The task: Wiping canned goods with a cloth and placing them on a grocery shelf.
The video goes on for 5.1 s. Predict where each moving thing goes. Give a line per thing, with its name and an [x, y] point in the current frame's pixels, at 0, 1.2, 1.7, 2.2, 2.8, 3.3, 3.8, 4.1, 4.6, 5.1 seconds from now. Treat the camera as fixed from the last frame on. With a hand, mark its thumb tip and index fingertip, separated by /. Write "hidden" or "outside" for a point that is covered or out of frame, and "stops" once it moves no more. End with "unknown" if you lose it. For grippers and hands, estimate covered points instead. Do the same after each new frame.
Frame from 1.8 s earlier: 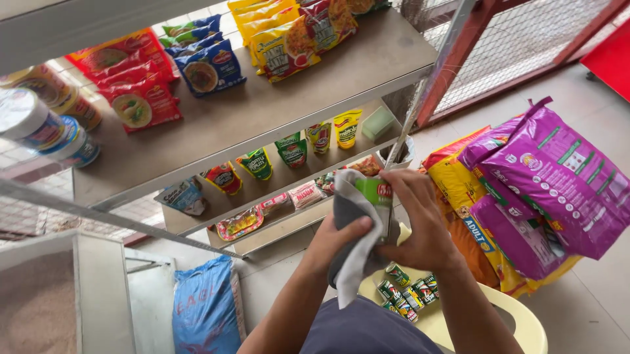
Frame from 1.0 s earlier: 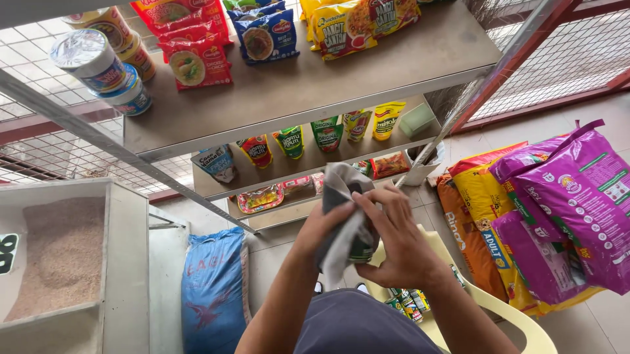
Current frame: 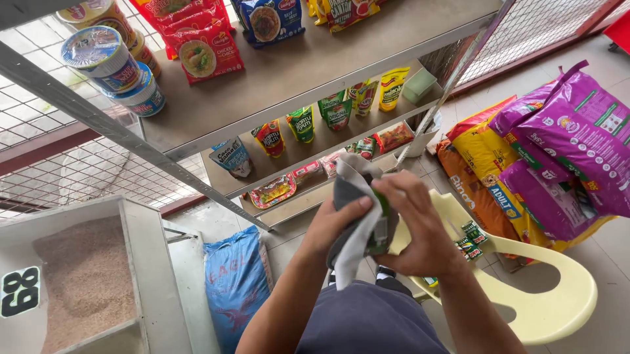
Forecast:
grey and white cloth: [352, 216] [363, 211] [377, 221] [370, 225] [364, 223] [359, 215] [352, 218] [341, 209] [350, 215] [369, 235]
green 555 sardine can: [379, 222] [387, 233] [392, 215] [396, 197] [396, 192] [384, 214] [380, 216] [374, 221] [378, 210] [397, 227]
left hand: [366, 203]/[369, 190] [374, 196]/[384, 192] [393, 212]/[393, 194] [387, 215]/[391, 196] [380, 219]/[387, 195] [381, 251]/[386, 180] [369, 253]/[384, 185] [356, 241]/[377, 184] [369, 243]/[376, 183] [405, 256]/[389, 194]
right hand: [372, 246]/[384, 178] [381, 262]/[409, 195] [384, 239]/[413, 175] [377, 239]/[408, 171] [378, 225]/[411, 163] [382, 227]/[411, 203] [370, 236]/[393, 204] [366, 242]/[392, 193] [372, 229]/[398, 189] [367, 253]/[403, 194]

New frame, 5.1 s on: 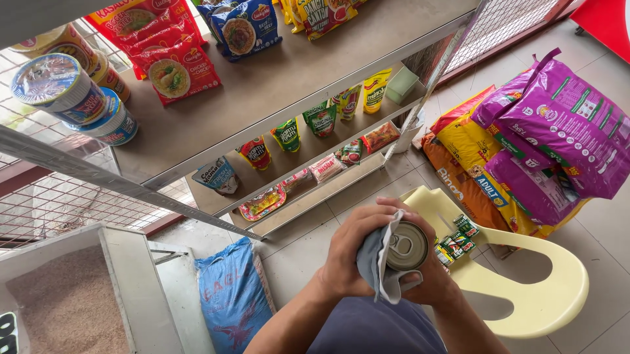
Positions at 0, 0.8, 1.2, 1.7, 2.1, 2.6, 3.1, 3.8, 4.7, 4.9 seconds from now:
grey and white cloth: [376, 260] [372, 242] [403, 238] [398, 241] [397, 243] [427, 237] [420, 238] [408, 234] [434, 206] [468, 205]
green 555 sardine can: [404, 247] [407, 238] [431, 232] [426, 237] [424, 239] [453, 224] [439, 226] [429, 217] [466, 180] [497, 168]
left hand: [415, 278]/[394, 216] [360, 252]/[383, 196] [399, 264]/[404, 194] [414, 249]/[415, 206] [408, 251]/[417, 214] [424, 251]/[417, 199] [455, 255]/[429, 195] [435, 232]/[418, 203] [463, 210]/[447, 181] [493, 202]/[468, 171]
right hand: [373, 274]/[407, 212] [388, 252]/[417, 210] [403, 238]/[440, 204] [406, 241]/[439, 208] [405, 244]/[433, 212] [416, 242]/[448, 199] [413, 254]/[439, 205] [407, 250]/[434, 200] [469, 224]/[481, 160] [518, 203]/[507, 152]

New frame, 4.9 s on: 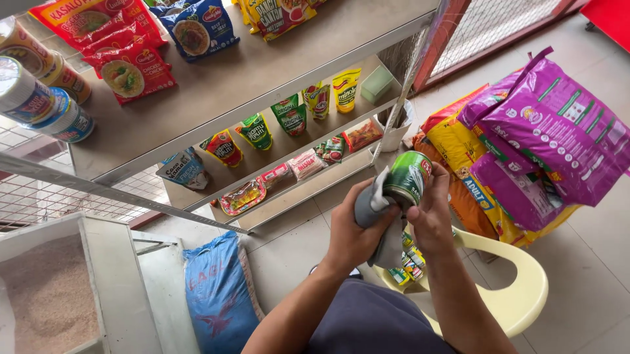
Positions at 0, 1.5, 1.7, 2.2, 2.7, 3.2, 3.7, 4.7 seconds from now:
grey and white cloth: [377, 214] [395, 221] [387, 218] [398, 223] [384, 235] [402, 251] [376, 238] [219, 242]
green 555 sardine can: [407, 179] [407, 180] [414, 184] [423, 189] [421, 207] [434, 195] [387, 215] outside
left hand: [398, 213]/[380, 181] [405, 222]/[383, 175] [391, 210]/[383, 187] [398, 211]/[393, 194] [377, 193]/[388, 195] [410, 219]/[408, 210] [397, 220]/[380, 194] [202, 227]/[209, 222]
right hand: [414, 215]/[426, 162] [417, 186]/[420, 163] [424, 189]/[425, 163] [431, 192]/[438, 165] [401, 221]/[449, 206] [441, 193]/[450, 172] [394, 225]/[398, 184] outside

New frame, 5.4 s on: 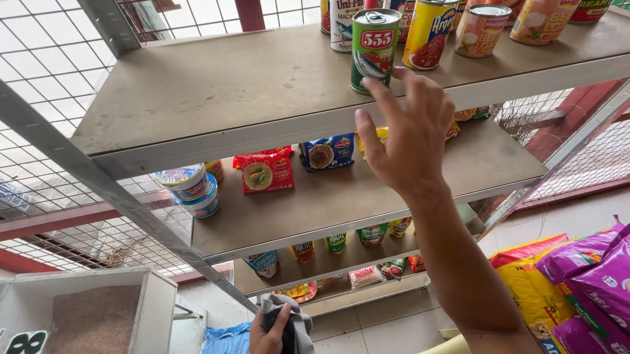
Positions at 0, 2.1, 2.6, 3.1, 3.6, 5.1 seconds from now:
grey and white cloth: [287, 325] hidden hidden hidden outside outside
right hand: [366, 112]/[375, 76] outside outside outside outside outside

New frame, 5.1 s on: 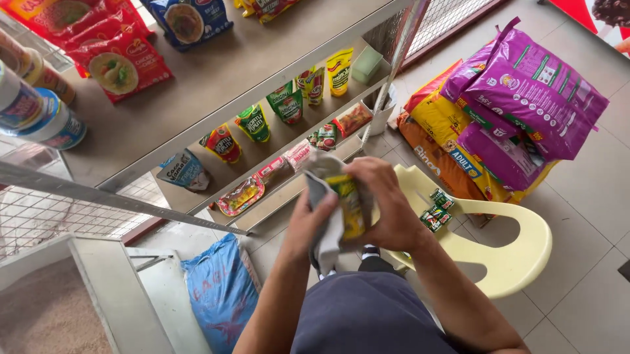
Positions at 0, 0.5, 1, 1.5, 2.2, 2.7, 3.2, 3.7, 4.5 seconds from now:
grey and white cloth: [325, 211] [337, 212] [289, 196] [290, 198] [309, 211] [308, 206] [305, 202] [281, 192] [287, 189]
green and yellow Mega sardine can: [346, 205] [356, 190] [313, 191] [313, 204] [325, 187] [327, 197] [325, 197] [313, 205] [319, 193]
left hand: [328, 195]/[331, 181] [340, 187]/[340, 170] [276, 177]/[284, 159] [286, 187]/[292, 168] [311, 189]/[318, 175] [317, 196]/[313, 175] [310, 187]/[304, 164] [287, 183]/[289, 173] [300, 186]/[290, 173]
right hand: [342, 240]/[345, 172] [350, 225]/[355, 159] [315, 233]/[298, 163] [312, 235]/[301, 171] [321, 228]/[324, 151] [327, 230]/[317, 164] [328, 226]/[320, 161] [319, 235]/[306, 171] [321, 227]/[319, 161]

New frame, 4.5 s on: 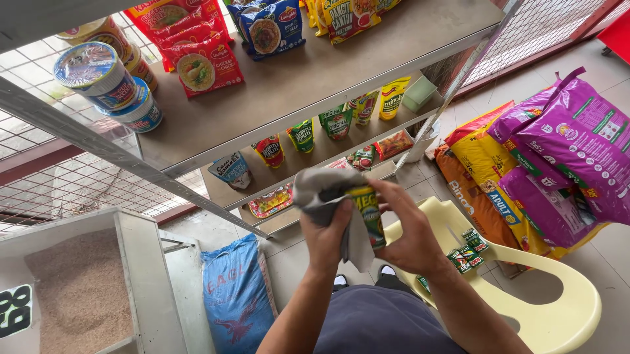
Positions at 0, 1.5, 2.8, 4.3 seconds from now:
grey and white cloth: [331, 205] [383, 234] [442, 249] [369, 217]
green and yellow Mega sardine can: [367, 216] [412, 203] [482, 251] [372, 181]
left hand: [345, 204]/[336, 189] [396, 245]/[391, 212] [454, 228]/[453, 217] [390, 211]/[358, 176]
right hand: [359, 249]/[370, 183] [437, 195]/[430, 173] [472, 285]/[487, 213] [375, 219]/[380, 158]

